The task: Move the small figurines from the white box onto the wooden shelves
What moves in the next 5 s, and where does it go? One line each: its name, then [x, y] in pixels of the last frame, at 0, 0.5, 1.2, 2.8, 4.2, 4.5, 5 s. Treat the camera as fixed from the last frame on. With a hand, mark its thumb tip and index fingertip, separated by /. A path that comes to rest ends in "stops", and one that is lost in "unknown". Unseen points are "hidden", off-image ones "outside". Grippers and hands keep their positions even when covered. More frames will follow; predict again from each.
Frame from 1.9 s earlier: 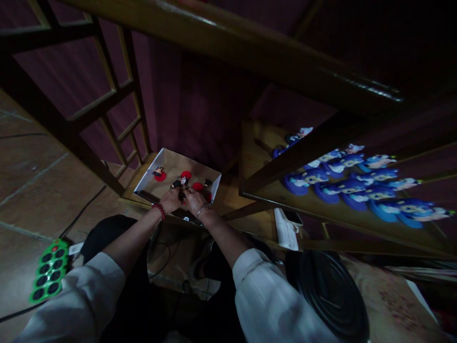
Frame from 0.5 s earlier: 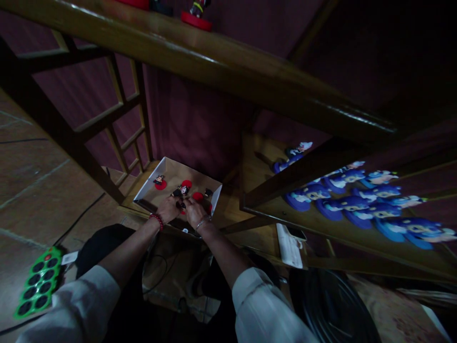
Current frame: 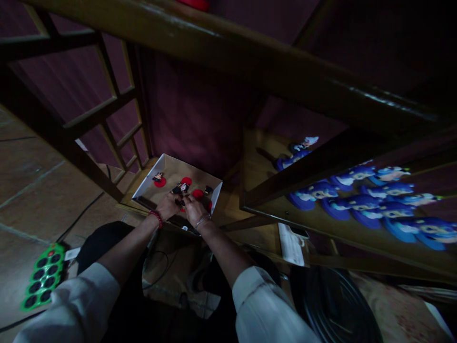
small red figurine with black hair and red base: [181, 204] [180, 202] [181, 202] [175, 213] [177, 228] [167, 235] hidden
left hand: [179, 208]/[182, 205] [178, 207]/[182, 207] [177, 206]/[182, 204] [177, 215]/[178, 214] [178, 262]/[181, 221] [167, 308]/[176, 225] unknown
right hand: [185, 206]/[182, 203] [187, 206]/[182, 202] [186, 206]/[182, 201] [180, 212]/[178, 196] [176, 243]/[182, 199] [167, 258]/[176, 203] unknown

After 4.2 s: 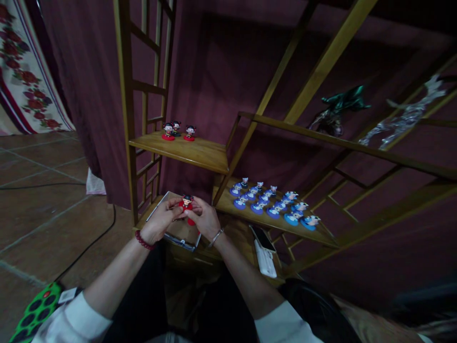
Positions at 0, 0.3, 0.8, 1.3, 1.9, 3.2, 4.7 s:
small red figurine with black hair and red base: [186, 204] [185, 199] [188, 188] [189, 169] [190, 146] [191, 138] [188, 136]
left hand: [188, 208]/[188, 200] [187, 208]/[188, 197] [185, 198]/[186, 183] [187, 180]/[187, 165] [189, 156]/[190, 147] [187, 146]/[188, 148] [187, 143]/[180, 147]
right hand: [185, 211]/[188, 197] [185, 208]/[187, 194] [186, 198]/[187, 184] [187, 181]/[189, 164] [187, 158]/[190, 143] [189, 145]/[198, 132] [185, 142]/[190, 134]

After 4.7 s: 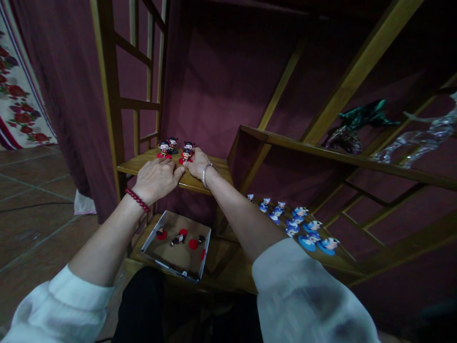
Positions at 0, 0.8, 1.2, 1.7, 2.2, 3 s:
left hand: [185, 168]/[177, 170] [184, 168]/[181, 168] [184, 168]/[180, 169] [185, 169]/[181, 169] [184, 168]/[180, 170] [175, 188]/[183, 178]
right hand: [183, 163]/[188, 153] [183, 163]/[190, 152] [189, 162]/[190, 153] [185, 162]/[185, 152] [186, 161]/[186, 153] [196, 172]/[189, 157]

